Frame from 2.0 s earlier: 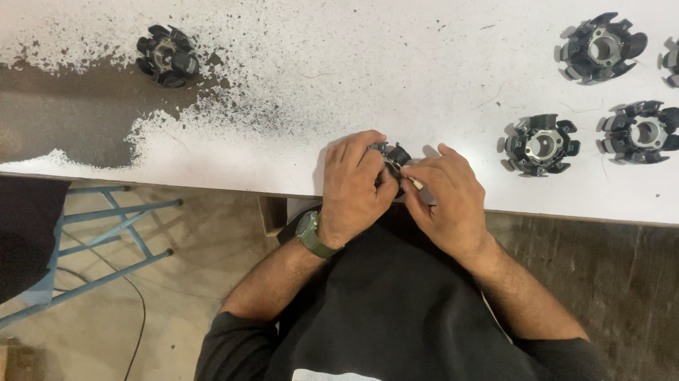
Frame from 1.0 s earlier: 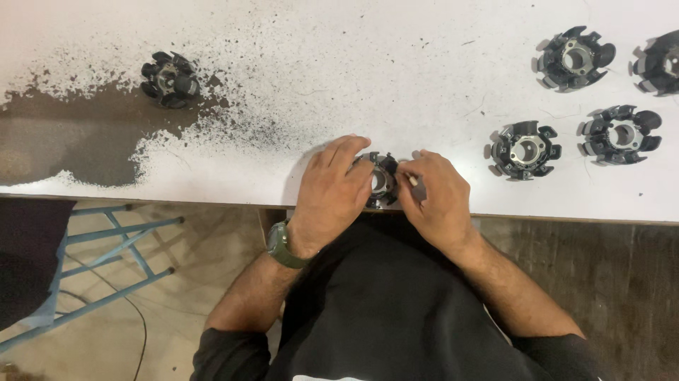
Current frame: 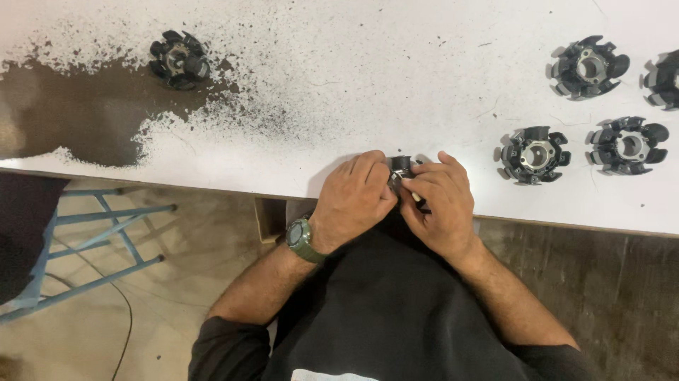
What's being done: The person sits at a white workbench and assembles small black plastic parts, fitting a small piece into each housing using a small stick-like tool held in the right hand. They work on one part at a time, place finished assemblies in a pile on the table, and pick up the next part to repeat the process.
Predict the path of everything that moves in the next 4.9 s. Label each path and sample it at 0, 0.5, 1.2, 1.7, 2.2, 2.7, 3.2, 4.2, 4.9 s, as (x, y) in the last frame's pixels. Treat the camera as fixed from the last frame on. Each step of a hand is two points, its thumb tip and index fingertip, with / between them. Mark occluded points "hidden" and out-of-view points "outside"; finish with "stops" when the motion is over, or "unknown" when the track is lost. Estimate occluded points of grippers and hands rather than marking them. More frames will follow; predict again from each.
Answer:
small cream-handled blade tool: (407, 180) (407, 180) (416, 180) (414, 179) (509, 141) (520, 137) (446, 180) (424, 181) (414, 171)
black toothed stator ring: (397, 177) (404, 175) (406, 173) (409, 173) (491, 146) (543, 111) stops
black toothed stator ring: (178, 59) (178, 59) (178, 59) (178, 59) (181, 51) (337, 112) (408, 172) (398, 173) (403, 170)
left hand: (384, 184)/(383, 171) (387, 181)/(386, 170) (391, 181)/(390, 165) (393, 182)/(392, 169) (225, 46)/(133, 7) (356, 136)/(336, 55) (413, 196)/(419, 171) (403, 178)/(401, 168) (396, 171)/(394, 166)
right hand: (404, 188)/(408, 183) (406, 183)/(407, 180) (412, 177)/(413, 173) (413, 179)/(412, 175) (500, 142)/(510, 144) (513, 138)/(528, 134) (439, 183)/(451, 173) (416, 181)/(418, 169) (415, 182)/(413, 172)

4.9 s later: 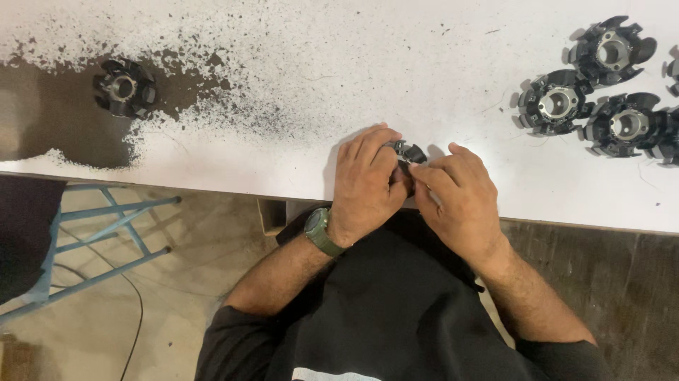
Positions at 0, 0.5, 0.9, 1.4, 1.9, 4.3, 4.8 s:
small cream-handled blade tool: (416, 167) (436, 170) (434, 167) (419, 170) (411, 163) hidden hidden
black toothed stator ring: (124, 88) (124, 88) (124, 88) (124, 88) (124, 88) (325, 154) (336, 162)
left hand: (397, 167)/(394, 162) (388, 157)/(390, 145) (397, 165)/(399, 152) (389, 169)/(391, 154) (394, 173)/(397, 161) (316, 180)/(309, 161) (336, 184)/(306, 152)
right hand: (417, 178)/(415, 169) (428, 165)/(433, 156) (423, 167)/(428, 158) (416, 176)/(417, 168) (413, 170)/(412, 166) unknown

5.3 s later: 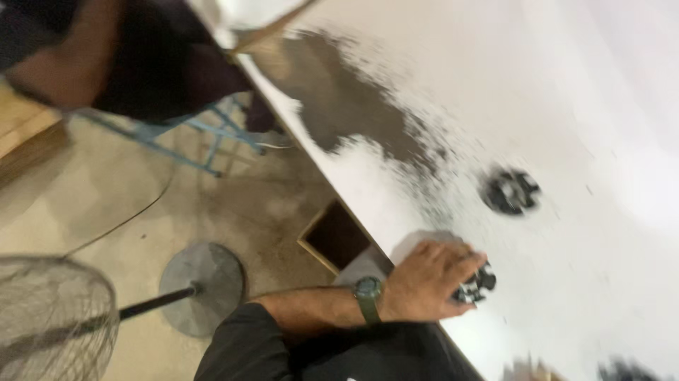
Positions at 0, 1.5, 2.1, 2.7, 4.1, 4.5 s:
small cream-handled blade tool: hidden (508, 354) (507, 351) (508, 347) (521, 343) (500, 339)
black toothed stator ring: (471, 280) (502, 326) (502, 328) (500, 327) (499, 334) (496, 331)
left hand: (470, 313)/(482, 255) (491, 327)/(499, 318) (489, 332)/(495, 325) (491, 324)/(495, 317) (499, 318)/(506, 311) (487, 315)/(498, 310)

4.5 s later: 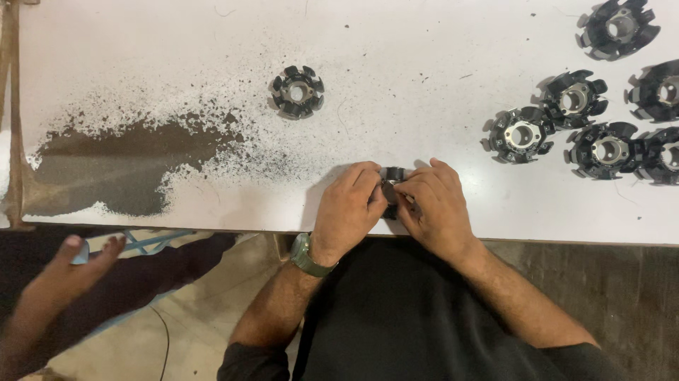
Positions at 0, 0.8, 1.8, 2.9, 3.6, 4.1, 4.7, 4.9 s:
small cream-handled blade tool: (402, 193) hidden (438, 197) (416, 199) (417, 201) (426, 197) (421, 190) (419, 195)
black toothed stator ring: (392, 192) (408, 174) (464, 90) stops
black toothed stator ring: (296, 92) (296, 92) (393, 193) (392, 191) (398, 191) (390, 193) (393, 193) (396, 196)
left hand: (377, 188)/(378, 177) (375, 185)/(363, 164) (413, 223)/(392, 154) (393, 199)/(391, 190) (393, 194)/(390, 188) (382, 189)/(370, 172) (389, 196)/(391, 186) (389, 185)/(388, 172)
right hand: (400, 199)/(401, 187) (421, 173)/(420, 164) (435, 201)/(442, 192) (410, 202)/(411, 189) (410, 201)/(412, 191) (418, 197)/(423, 188) (412, 189)/(416, 179) (410, 196)/(414, 187)

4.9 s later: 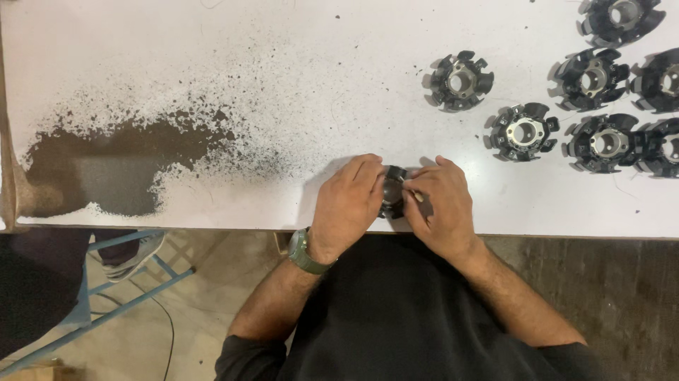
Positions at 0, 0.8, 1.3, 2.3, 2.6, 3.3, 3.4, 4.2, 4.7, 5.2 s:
small cream-handled blade tool: (414, 190) (402, 195) (449, 179) (463, 177) stops
black toothed stator ring: (590, 79) (590, 79) (590, 79) (590, 79) (590, 79) (588, 70) (630, 22) outside outside hidden
black toothed stator ring: (459, 81) (459, 81) (459, 81) outside outside outside outside outside outside hidden
black toothed stator ring: (390, 192) (391, 191) (403, 194) (657, 140) (640, 181) (672, 173) (675, 175) outside outside hidden
left hand: (383, 180)/(382, 167) (378, 192)/(378, 179) (413, 224)/(396, 164) (613, 183)/(677, 114) (578, 216)/(653, 159) (580, 106)/(601, 31) (612, 72)/outside outside (460, 179)/(459, 162) (242, 145)/(238, 141)
right hand: (406, 191)/(409, 182) (397, 198)/(398, 190) (445, 188)/(452, 175) (627, 179)/(670, 157) outside (572, 193)/(629, 172) (575, 192)/(632, 174) outside (614, 157)/(658, 123) (422, 138)/(452, 73)

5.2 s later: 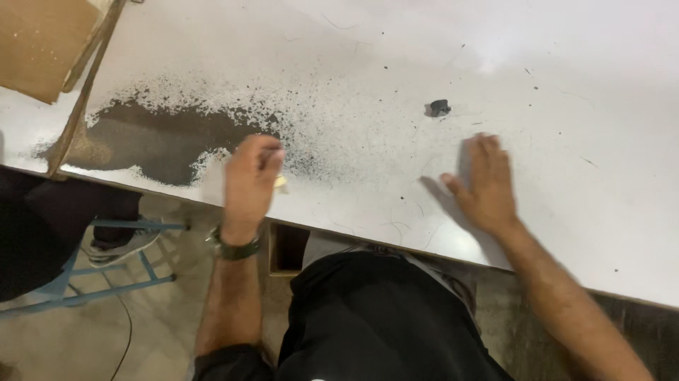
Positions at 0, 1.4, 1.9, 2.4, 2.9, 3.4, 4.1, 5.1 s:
small cream-handled blade tool: (280, 183) (461, 204) (428, 199) (436, 215) (417, 232) (417, 235) (410, 235) (424, 204)
small black coil bobbin: (438, 108) (404, 202) (412, 212) (412, 218) (412, 220) (414, 219) (408, 218) (409, 215)
left hand: (288, 150)/(287, 145) (395, 206)/(410, 190) (397, 221)/(411, 191) (399, 227)/(398, 218) (402, 233)/(403, 226) (403, 231)/(407, 225) (398, 229)/(400, 223) (390, 227)/(409, 201)
right hand: (436, 180)/(468, 134) (454, 216)/(460, 208) (407, 225)/(419, 204) (417, 238)/(428, 224) (413, 242)/(419, 235) (412, 243)/(417, 238) (410, 247)/(413, 242) (408, 232)/(415, 210)

